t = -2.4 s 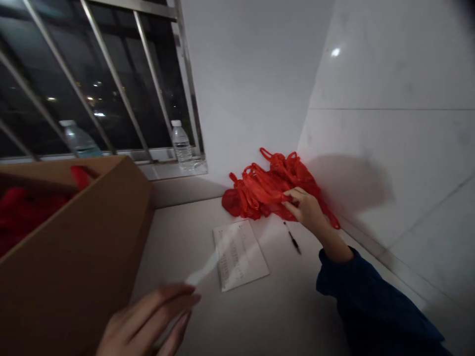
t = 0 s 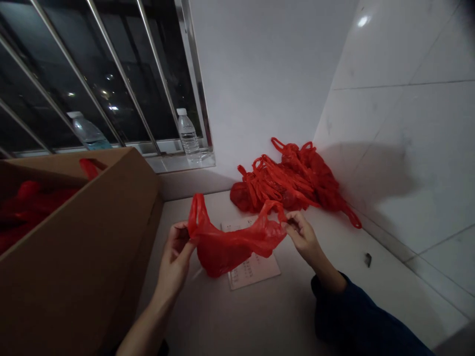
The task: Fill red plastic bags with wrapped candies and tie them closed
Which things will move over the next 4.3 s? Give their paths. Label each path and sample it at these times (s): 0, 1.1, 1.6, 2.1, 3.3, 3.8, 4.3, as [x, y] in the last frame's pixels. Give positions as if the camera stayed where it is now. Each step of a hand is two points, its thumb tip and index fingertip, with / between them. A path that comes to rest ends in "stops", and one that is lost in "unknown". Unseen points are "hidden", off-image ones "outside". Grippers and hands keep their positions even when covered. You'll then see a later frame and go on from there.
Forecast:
red plastic bag with candies: [229, 247] [245, 244] [239, 251] [241, 253] [237, 252] [239, 252] [239, 257]
red and white wrapped candy: hidden hidden hidden [246, 248] hidden [234, 251] [235, 250]
left hand: [198, 234]/[193, 226] [235, 261]/[231, 261] [228, 283]/[220, 243] [233, 253]/[231, 252] [217, 284]/[224, 258] [224, 252]/[226, 251] [224, 248]/[228, 247]
right hand: [285, 221]/[285, 221] [255, 250]/[250, 246] unknown

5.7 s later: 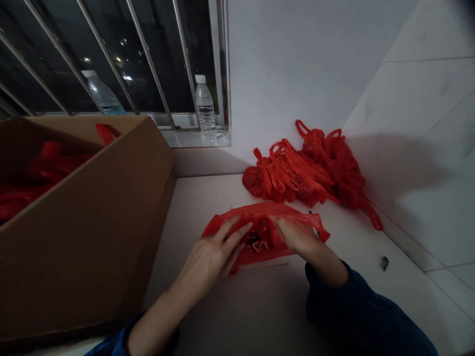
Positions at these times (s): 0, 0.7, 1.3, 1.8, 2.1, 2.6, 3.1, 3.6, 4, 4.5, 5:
red plastic bag with candies: [258, 232] [257, 236] [251, 220] [263, 243] [272, 230] [267, 233] [260, 239] [255, 237] [257, 243] [252, 242] [252, 243]
left hand: [239, 245]/[251, 225] [216, 277]/[220, 282] [207, 174]/[197, 160] [261, 208]/[265, 197] [273, 218]/[259, 179] [251, 193]/[257, 182] [256, 197]/[258, 195] [223, 199]/[218, 191] [250, 230]/[253, 217] [252, 234]/[255, 218] [253, 236]/[255, 221]
right hand: [275, 225]/[265, 223] [319, 237]/[330, 238] [313, 172]/[305, 165] [248, 212]/[243, 196] [279, 181]/[267, 181] [265, 200]/[259, 200] [267, 210]/[268, 212] [300, 238]/[297, 233] [257, 246]/[262, 209] [255, 234]/[253, 220] [254, 235]/[253, 224]

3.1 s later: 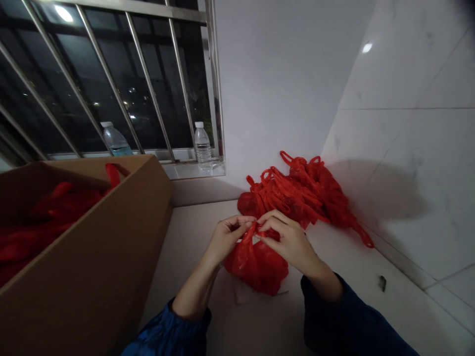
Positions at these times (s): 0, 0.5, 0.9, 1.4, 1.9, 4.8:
left hand: [252, 223]/[254, 221] [222, 226]/[217, 219] [249, 256]/[251, 243] [252, 262]/[254, 244] [253, 264]/[254, 247] [224, 275]/[221, 273]
right hand: [263, 234]/[263, 237] [297, 262]/[294, 257] [256, 274]/[259, 235] [255, 262]/[252, 247] [254, 262]/[252, 251] [285, 251]/[281, 246]

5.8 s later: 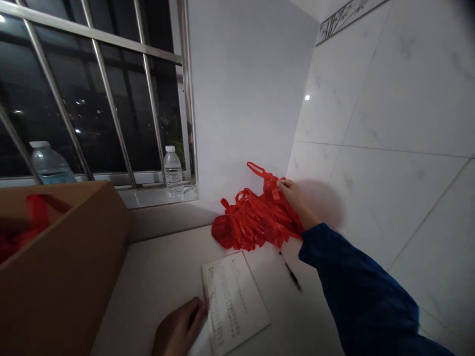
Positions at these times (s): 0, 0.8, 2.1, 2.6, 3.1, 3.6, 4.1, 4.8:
red plastic bag with candies: [272, 188] [228, 296] [230, 306] [234, 294] [241, 306] [236, 311] [230, 298] [232, 299]
left hand: [206, 307]/[201, 323] [225, 302]/[218, 276] [209, 288]/[213, 305] [219, 301]/[216, 291] [225, 309]/[222, 323] [225, 300]/[225, 298] [203, 287]/[206, 275] [206, 286]/[209, 285]
right hand: [278, 182]/[275, 185] [255, 296]/[248, 279] [243, 296]/[240, 295] [254, 289]/[250, 259] [242, 292]/[241, 282] [247, 288]/[242, 290] [266, 288]/[269, 290] [265, 275]/[261, 280]

